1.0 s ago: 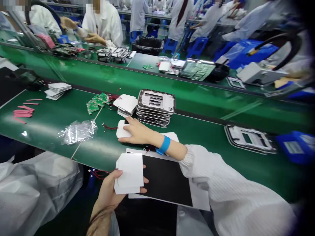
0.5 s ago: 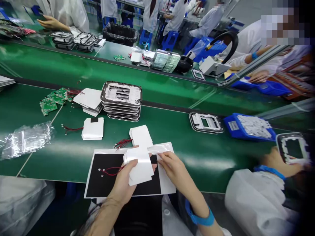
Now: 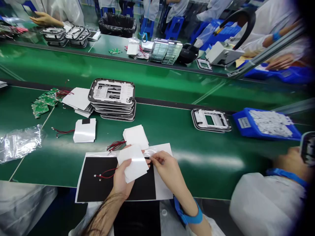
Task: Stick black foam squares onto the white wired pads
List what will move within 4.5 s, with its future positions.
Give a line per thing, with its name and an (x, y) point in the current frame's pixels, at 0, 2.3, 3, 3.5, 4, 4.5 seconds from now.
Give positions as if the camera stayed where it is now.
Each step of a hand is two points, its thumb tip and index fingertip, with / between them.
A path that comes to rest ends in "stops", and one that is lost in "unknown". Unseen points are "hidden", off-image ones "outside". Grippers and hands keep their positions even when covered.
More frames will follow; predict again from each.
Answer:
small bunch of white wired pads: (133, 163) (135, 199) (136, 198) (136, 197) (131, 194) (105, 181)
white pad with red wire: (133, 163) (137, 201) (138, 200) (138, 199) (133, 195) (118, 172)
black foam square: (150, 159) (143, 190) (143, 189) (142, 187) (136, 183) (122, 158)
left hand: (132, 158)/(129, 144) (140, 195)/(142, 178) (142, 191)/(144, 180) (141, 189)/(144, 179) (135, 185)/(139, 176) (108, 173)/(111, 154)
right hand: (153, 157)/(151, 162) (149, 185)/(173, 166) (150, 183)/(175, 169) (149, 180)/(175, 171) (143, 177)/(159, 162) (119, 160)/(117, 155)

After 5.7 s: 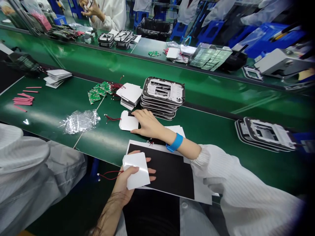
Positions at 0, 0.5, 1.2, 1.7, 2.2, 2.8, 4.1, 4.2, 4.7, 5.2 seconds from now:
small bunch of white wired pads: (136, 170) (160, 169) (174, 163) (172, 162) (205, 183) (205, 186) (199, 190) (199, 190) (196, 189) (195, 188)
white pad with red wire: (136, 170) (159, 169) (172, 164) (170, 163) (200, 186) (200, 189) (195, 193) (195, 193) (193, 192) (191, 191)
black foam square: hidden hidden (189, 167) (193, 170) (238, 192) (219, 186) (207, 187) (207, 187) (206, 186) (204, 184)
left hand: (140, 165)/(135, 149) (156, 154)/(159, 149) (174, 151)/(168, 145) (171, 150)/(164, 143) (209, 181)/(202, 164) (218, 204)/(201, 166) (207, 188)/(197, 173) (207, 188)/(198, 174) (204, 187)/(194, 173) (201, 185)/(193, 173)
right hand: (131, 132)/(131, 115) (161, 130)/(158, 124) (197, 167)/(196, 171) (203, 168)/(202, 173) (242, 190)/(254, 197) (227, 184)/(234, 163) (218, 183)/(248, 186) (218, 183)/(248, 187) (218, 179)/(244, 182) (219, 178)/(246, 185)

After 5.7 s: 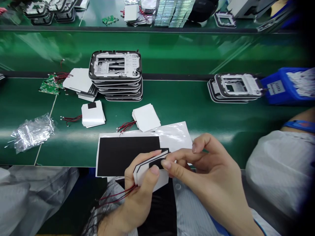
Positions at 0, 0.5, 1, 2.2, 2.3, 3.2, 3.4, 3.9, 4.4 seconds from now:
small bunch of white wired pads: (151, 171) (147, 167) (129, 159) (132, 157) (141, 154) (145, 151) (145, 152) (162, 173) (164, 180)
white pad with red wire: (153, 173) (149, 169) (149, 147) (92, 114) stops
black foam square: (157, 165) (149, 156) (146, 135) (90, 106) stops
black foam square: hidden hidden hidden hidden hidden (166, 152) (173, 147) (186, 168) (173, 175)
left hand: (154, 168)/(150, 154) (149, 156)/(149, 148) (138, 156)/(128, 135) (131, 152)/(131, 135) (140, 149)/(137, 134) (146, 144)/(141, 133) (146, 145)/(141, 133) (169, 177)/(166, 153) (164, 181)/(167, 160)
right hand: (165, 158)/(195, 155) (156, 151)/(176, 152) (148, 131)/(151, 130) (163, 132)/(161, 137) (171, 148)/(166, 145) (171, 150)/(173, 157) (178, 144)/(180, 150) (191, 165)/(196, 168) (180, 169)/(206, 155)

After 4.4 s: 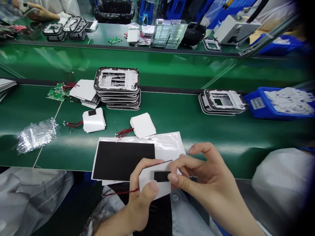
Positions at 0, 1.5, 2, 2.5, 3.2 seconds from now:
small bunch of white wired pads: (155, 180) (154, 179) (153, 178) (153, 178) (155, 172)
black foam square: (162, 176) (160, 172) (158, 171) (158, 170) (156, 157)
left hand: (154, 181)/(159, 163) (156, 174)/(158, 165) (157, 172)/(156, 165) (157, 174)/(157, 165) (156, 156)/(156, 154)
right hand: (168, 171)/(191, 159) (165, 165)/(193, 159) (163, 166)/(193, 162) (162, 164)/(193, 162) (154, 154)/(155, 157)

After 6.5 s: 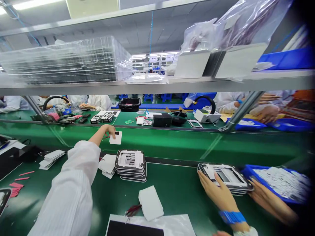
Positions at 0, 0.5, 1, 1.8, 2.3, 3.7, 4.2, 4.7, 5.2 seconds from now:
stack of white wired pads with foam squares: (116, 138) (115, 138) (92, 147) stops
thick bunch of white wired pads: (151, 203) (151, 203) (151, 203) (147, 204) (149, 197) outside outside outside outside
black foam square: (117, 133) hidden hidden (89, 143) stops
left hand: (119, 136)/(118, 136) (118, 138)/(117, 137) (116, 136)/(117, 131) outside/(125, 234) (138, 229)/(139, 221) outside/(144, 222) outside/(148, 223) outside/(147, 216) outside/(146, 215)

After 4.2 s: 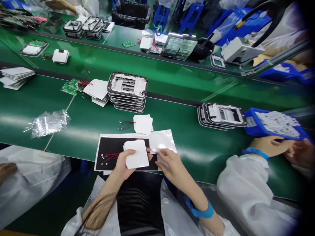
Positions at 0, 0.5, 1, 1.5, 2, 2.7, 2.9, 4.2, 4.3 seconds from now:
thick bunch of white wired pads: (136, 154) (137, 154) (135, 154) (146, 157) (153, 174) (150, 177) stops
black foam square: (154, 157) (156, 156) (156, 156) (178, 152) (165, 165) (157, 166) (156, 165) stops
left hand: (137, 150)/(143, 139) (139, 146)/(142, 134) (139, 145)/(142, 134) (153, 154)/(149, 137) (155, 169)/(162, 155) (154, 170)/(159, 158) (155, 171)/(158, 159) stops
right hand: (158, 160)/(155, 155) (158, 157)/(157, 159) (161, 154)/(161, 159) (179, 153)/(183, 153) (168, 164)/(172, 158) (165, 160)/(182, 157) (164, 160)/(182, 157) (160, 163)/(178, 162) (160, 162)/(177, 163)

